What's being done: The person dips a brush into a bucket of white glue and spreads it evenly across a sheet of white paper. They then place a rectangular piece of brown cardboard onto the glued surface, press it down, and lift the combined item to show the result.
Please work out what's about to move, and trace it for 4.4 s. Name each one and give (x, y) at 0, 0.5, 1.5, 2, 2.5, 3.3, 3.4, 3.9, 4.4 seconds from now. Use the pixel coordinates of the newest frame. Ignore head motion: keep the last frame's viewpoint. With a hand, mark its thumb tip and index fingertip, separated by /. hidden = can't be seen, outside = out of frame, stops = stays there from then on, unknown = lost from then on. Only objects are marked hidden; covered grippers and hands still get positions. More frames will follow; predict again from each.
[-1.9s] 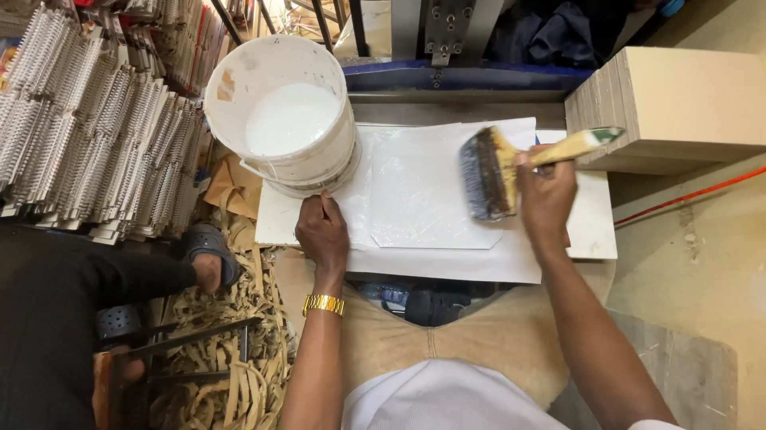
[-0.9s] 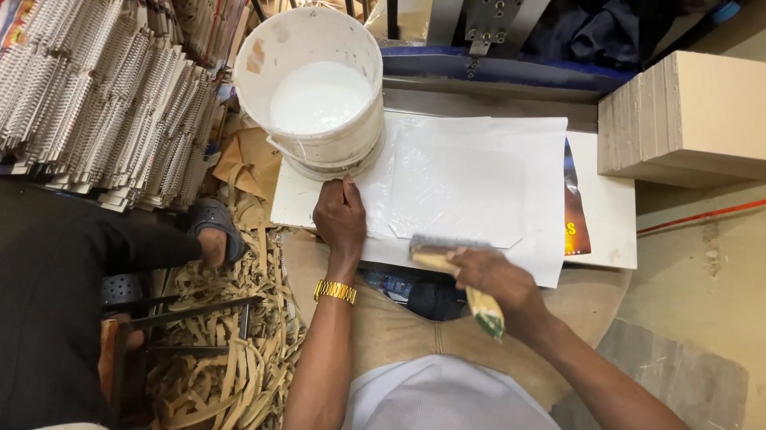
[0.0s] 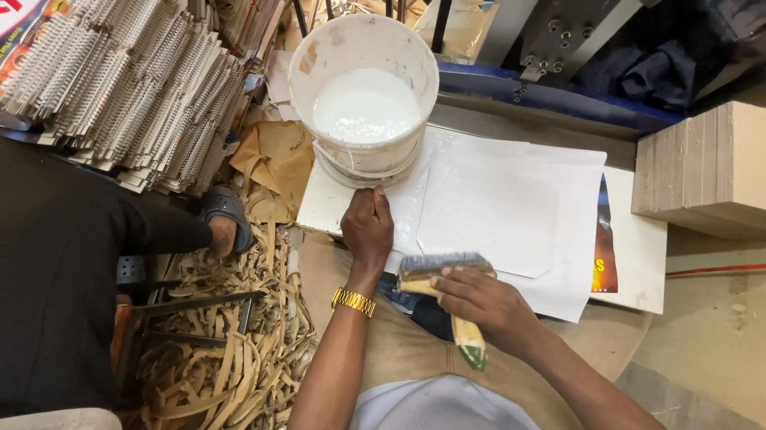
wide glue brush with wooden handle: (455, 295) (485, 163) (533, 209) (646, 249) (641, 285) (515, 298) (498, 314) (527, 111) (519, 115)
right hand: (454, 301)/(442, 300) (487, 154)/(492, 142) (552, 200)/(557, 195) (675, 248)/(688, 247) (664, 281)/(675, 284) (507, 306)/(505, 299) (492, 327)/(485, 319) (531, 110)/(528, 103) (600, 130)/(610, 119)

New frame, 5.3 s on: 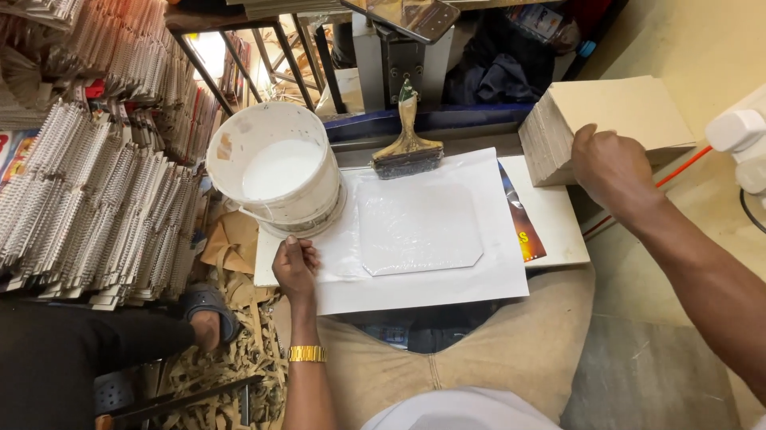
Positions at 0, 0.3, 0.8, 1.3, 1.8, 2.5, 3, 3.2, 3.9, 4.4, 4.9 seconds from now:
brown rectangular cardboard piece: (622, 115) (643, 110) (444, 261) (425, 216) (419, 220) stops
left hand: (289, 237)/(310, 245) (348, 250)/(365, 250) (395, 265)/(394, 248) (357, 241)/(356, 219) (361, 247)/(364, 224) stops
right hand: (603, 152)/(594, 126) (677, 163)/(642, 125) (525, 273)/(521, 247) (480, 232)/(490, 213) (472, 232)/(480, 217) (465, 232)/(473, 216) (474, 235)/(470, 217) stops

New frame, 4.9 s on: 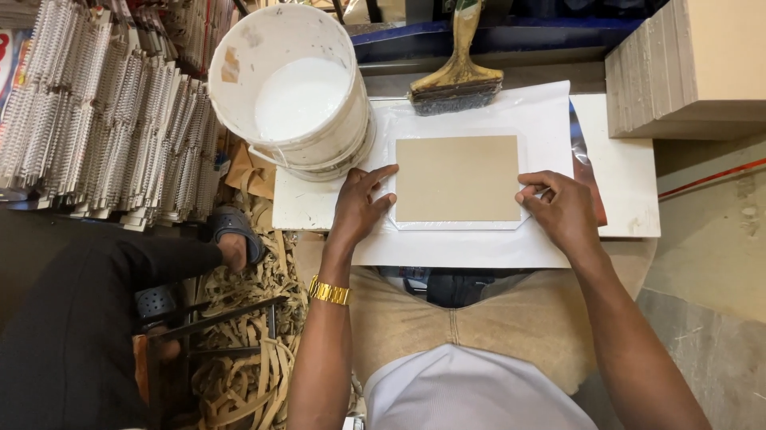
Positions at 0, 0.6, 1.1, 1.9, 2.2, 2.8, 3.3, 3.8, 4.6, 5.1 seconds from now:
left hand: (391, 198)/(393, 170) (392, 197)/(393, 169) (391, 198)/(392, 170) (390, 198)/(393, 170) (391, 196)/(393, 169) (391, 196)/(394, 169) (391, 198)/(393, 170) (392, 197)/(395, 169) (422, 195)/(431, 187) (451, 194)/(453, 170)
right hand: (526, 199)/(521, 180) (525, 199)/(521, 179) (525, 200)/(521, 180) (521, 199)/(520, 181) (523, 198)/(521, 179) (525, 200)/(521, 180) (523, 200)/(519, 181) (524, 199)/(520, 180) (514, 197)/(496, 182) (480, 196)/(474, 168)

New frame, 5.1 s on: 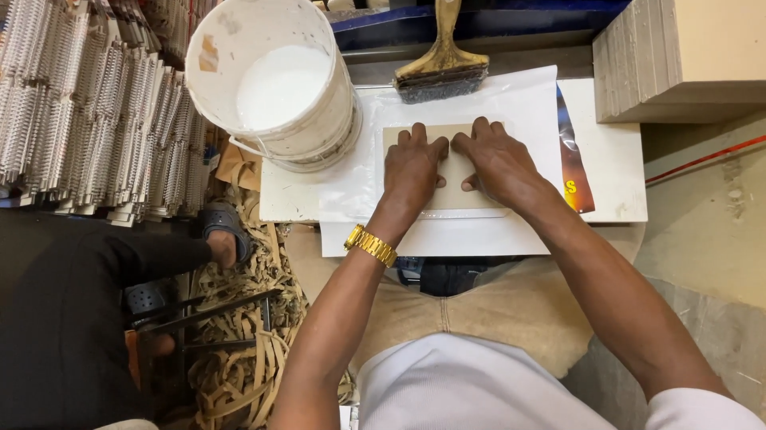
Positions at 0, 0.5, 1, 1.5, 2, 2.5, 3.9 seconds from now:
white cover sheet with clipped corners and blue printed face: (445, 168) (445, 168) (445, 168) (445, 168) (446, 169) (445, 169) (473, 203)
left hand: (440, 181)/(442, 156) (445, 168)/(442, 154) (368, 232)/(376, 213) (364, 269)/(372, 257) (407, 282)/(410, 265) (418, 254)/(429, 243) (442, 280)/(452, 274)
right hand: (468, 181)/(462, 153) (466, 183)/(462, 169) (426, 232)/(425, 202) (421, 227)/(420, 203) (423, 220)/(424, 211) (424, 216)/(427, 207) (536, 170)/(536, 173)

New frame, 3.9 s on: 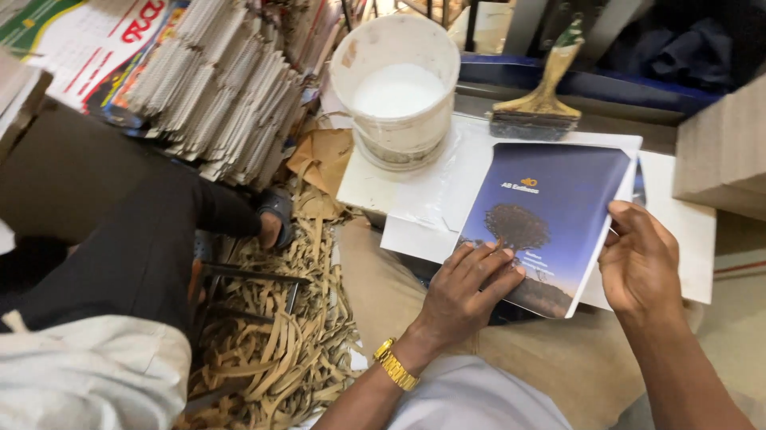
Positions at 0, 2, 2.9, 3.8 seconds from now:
white cover sheet with clipped corners and blue printed face: (545, 225) outside hidden hidden
left hand: (509, 275)/(520, 271) outside (354, 192)/(354, 183) (408, 168)/(402, 160)
right hand: (615, 205)/(614, 209) (532, 247)/(525, 240) (637, 283)/(653, 281) (682, 278)/(678, 287)

